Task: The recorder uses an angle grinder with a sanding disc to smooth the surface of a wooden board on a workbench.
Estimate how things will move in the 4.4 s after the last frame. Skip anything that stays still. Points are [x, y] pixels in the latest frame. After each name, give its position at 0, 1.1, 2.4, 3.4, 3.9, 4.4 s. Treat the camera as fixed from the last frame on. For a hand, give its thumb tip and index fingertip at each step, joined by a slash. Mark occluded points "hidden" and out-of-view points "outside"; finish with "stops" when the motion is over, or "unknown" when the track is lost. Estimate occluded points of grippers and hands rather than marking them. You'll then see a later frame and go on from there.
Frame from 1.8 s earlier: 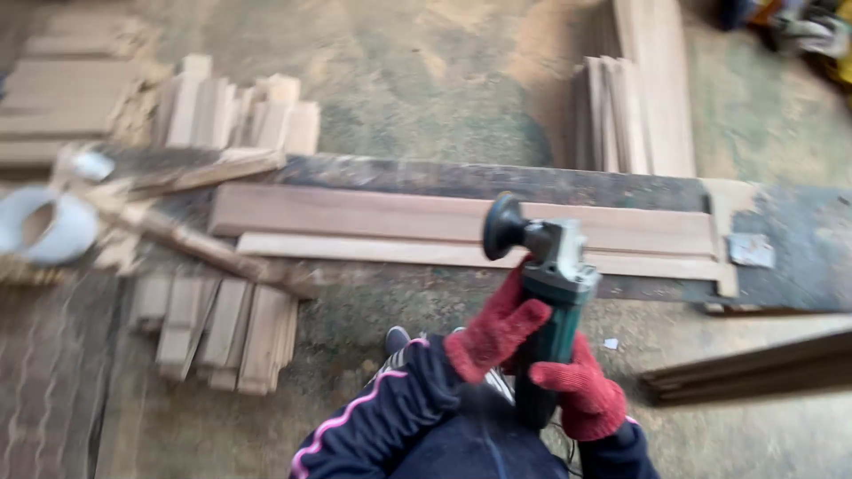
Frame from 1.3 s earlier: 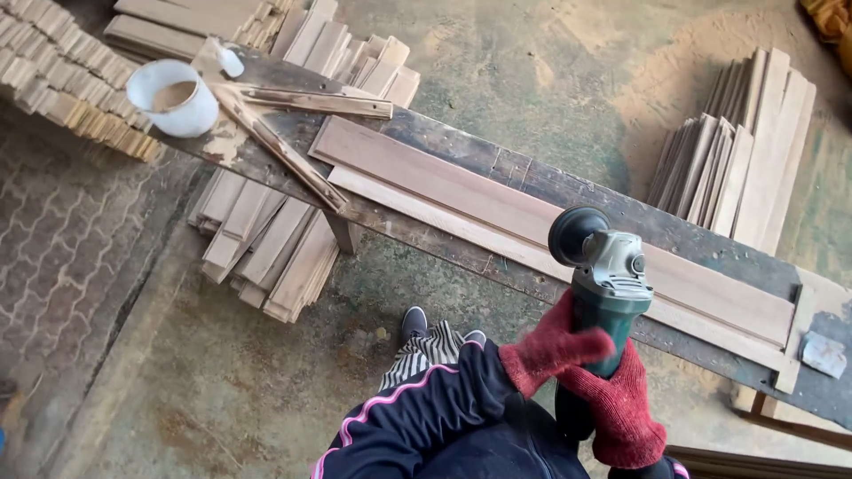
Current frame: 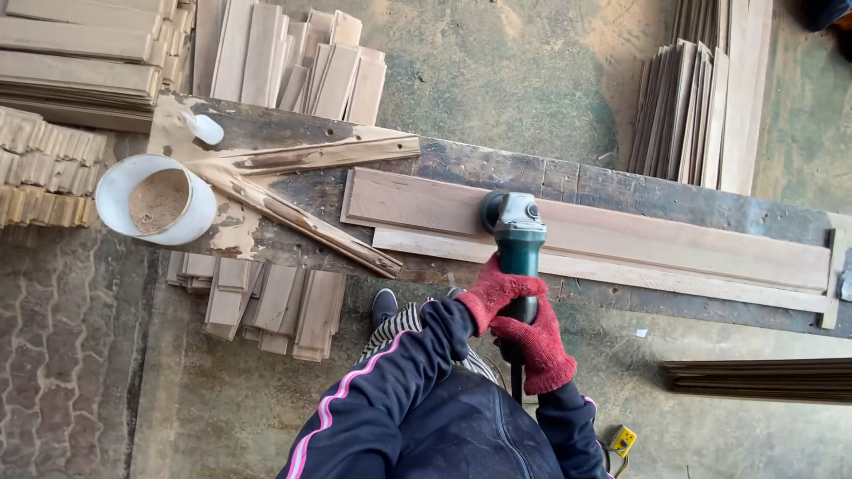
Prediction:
left hand: [547, 285]/[526, 260] [503, 267]/[485, 248] [536, 251]/[519, 229] [476, 248]/[460, 231] [397, 244]/[382, 237] [518, 263]/[505, 240]
right hand: [493, 326]/[516, 306] [450, 313]/[474, 289] [490, 290]/[513, 270] [420, 293]/[448, 271] [344, 304]/[369, 264] [471, 300]/[495, 284]

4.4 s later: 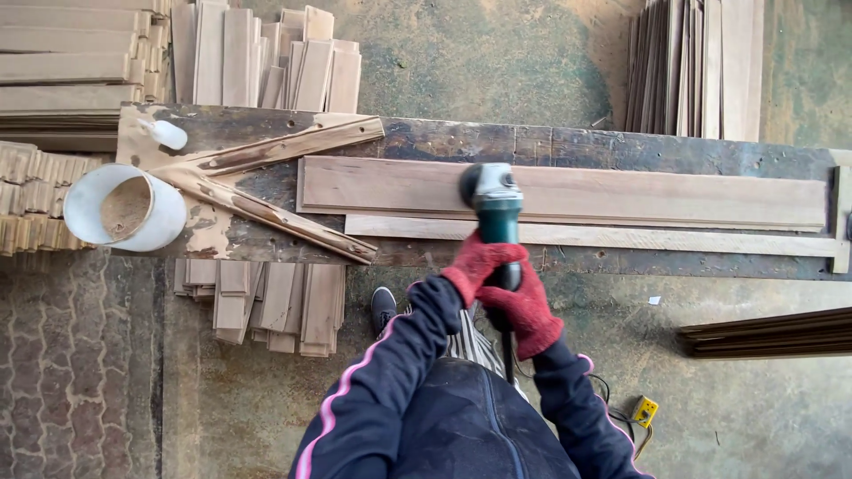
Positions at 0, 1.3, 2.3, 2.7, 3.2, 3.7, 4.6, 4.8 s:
left hand: [520, 251]/[505, 230] [434, 257]/[421, 245] [376, 191]/[378, 193] [484, 260]/[471, 242] [400, 228]/[386, 228] [397, 235]/[386, 232] [524, 241]/[509, 227] [525, 241]/[508, 227]
right hand: [477, 292]/[499, 274] [382, 317]/[406, 283] [368, 316]/[387, 286] [437, 304]/[459, 286] [356, 289]/[380, 246] [341, 300]/[364, 263] [473, 276]/[495, 263] [471, 281]/[492, 268]

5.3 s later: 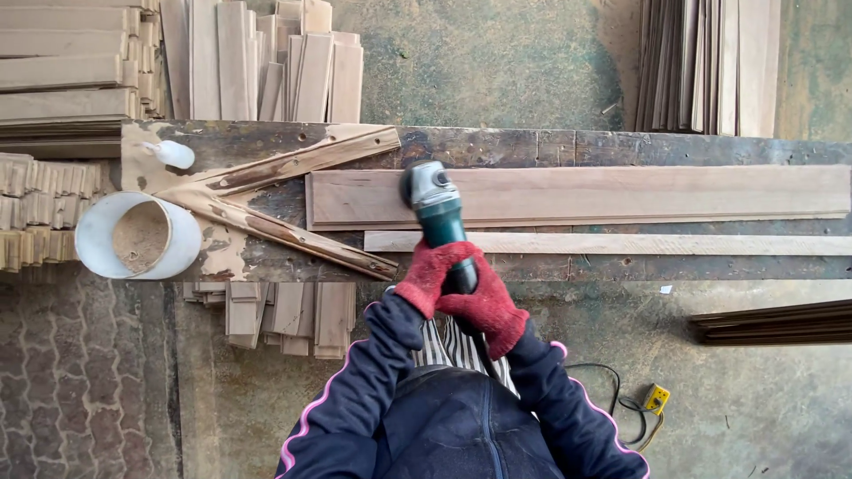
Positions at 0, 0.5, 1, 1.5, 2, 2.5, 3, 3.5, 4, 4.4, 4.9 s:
left hand: [477, 245]/[459, 233] [516, 242]/[499, 228] [519, 259]/[497, 245] [541, 261]/[524, 246] [545, 273]/[526, 253] [501, 276]/[478, 260] [499, 259]/[480, 246] [502, 238]/[487, 229] [588, 245]/[566, 230] [525, 254]/[510, 238] [423, 262]/[406, 256]
right hand: [420, 297]/[443, 258] [472, 302]/[490, 274] [462, 312]/[484, 285] [486, 311]/[510, 292] [487, 325]/[511, 298] [452, 331]/[467, 291] [446, 314]/[468, 279] [461, 294]/[477, 261] [535, 285]/[553, 273] [475, 299]/[495, 282] [363, 332]/[389, 288]

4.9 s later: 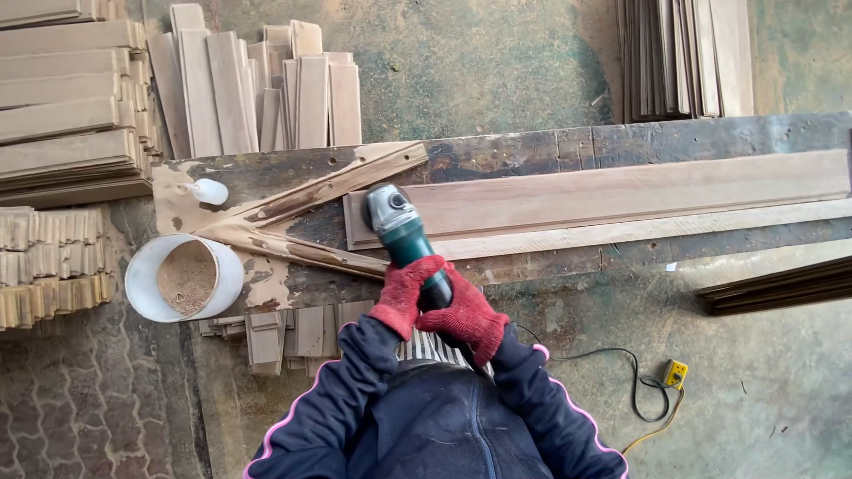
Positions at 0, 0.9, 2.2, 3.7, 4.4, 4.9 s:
left hand: [449, 253]/[427, 250] [608, 237]/[582, 220] [438, 244]/[418, 240] [516, 258]/[497, 241] [481, 259]/[462, 245] [439, 263]/[423, 255]
right hand: [401, 327]/[419, 282] [551, 278]/[569, 265] [386, 319]/[405, 279] [478, 312]/[494, 293] [436, 323]/[454, 293] [395, 333]/[411, 297]

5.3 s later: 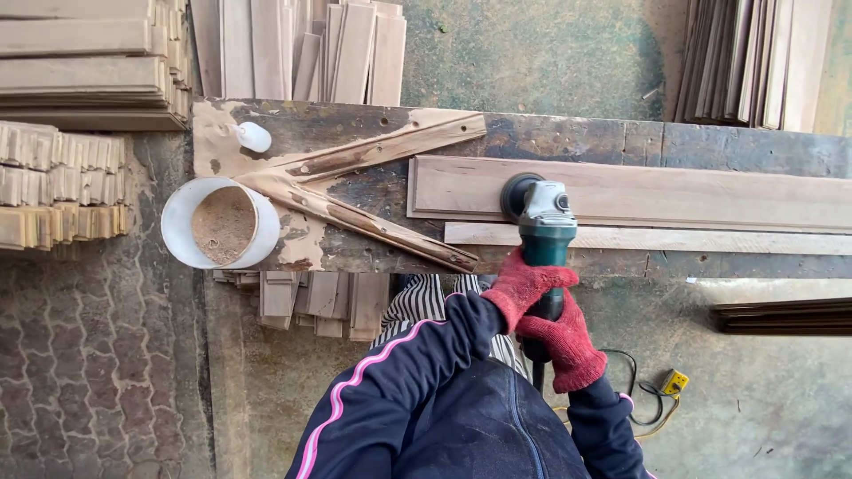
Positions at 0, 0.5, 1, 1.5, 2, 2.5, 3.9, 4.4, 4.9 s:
left hand: [574, 277]/[552, 257] [497, 253]/[474, 242] [559, 260]/[532, 242] [559, 270]/[535, 252] [470, 248]/[442, 246] [563, 275]/[540, 253] [586, 274]/[563, 252] [545, 274]/[518, 256] [510, 264]/[465, 261]
right hand: [516, 323]/[537, 304] [446, 320]/[467, 284] [499, 319]/[520, 291] [497, 327]/[519, 298] [423, 324]/[444, 284] [509, 332]/[529, 305] [530, 320]/[549, 302] [491, 331]/[508, 300] [462, 338]/[476, 289]

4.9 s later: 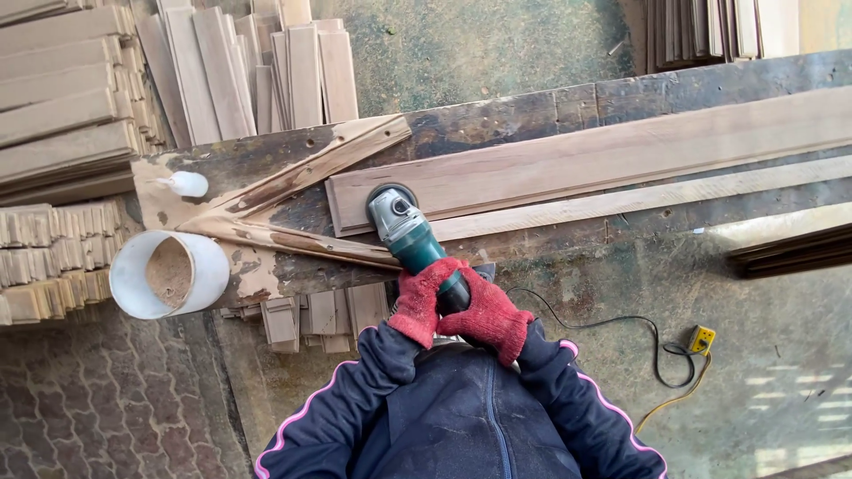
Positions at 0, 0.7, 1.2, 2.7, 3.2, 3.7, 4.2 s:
left hand: [471, 249]/[434, 252] [541, 229]/[517, 216] [465, 230]/[450, 223] [515, 222]/[495, 209] [430, 218]/[414, 216] [446, 215]/[432, 211] [585, 241]/[561, 223]
right hand: [423, 329]/[439, 279] [495, 289]/[514, 267] [417, 302]/[436, 266] [470, 279]/[489, 256] [385, 303]/[406, 268] [398, 297]/[423, 259] [523, 290]/[544, 274]

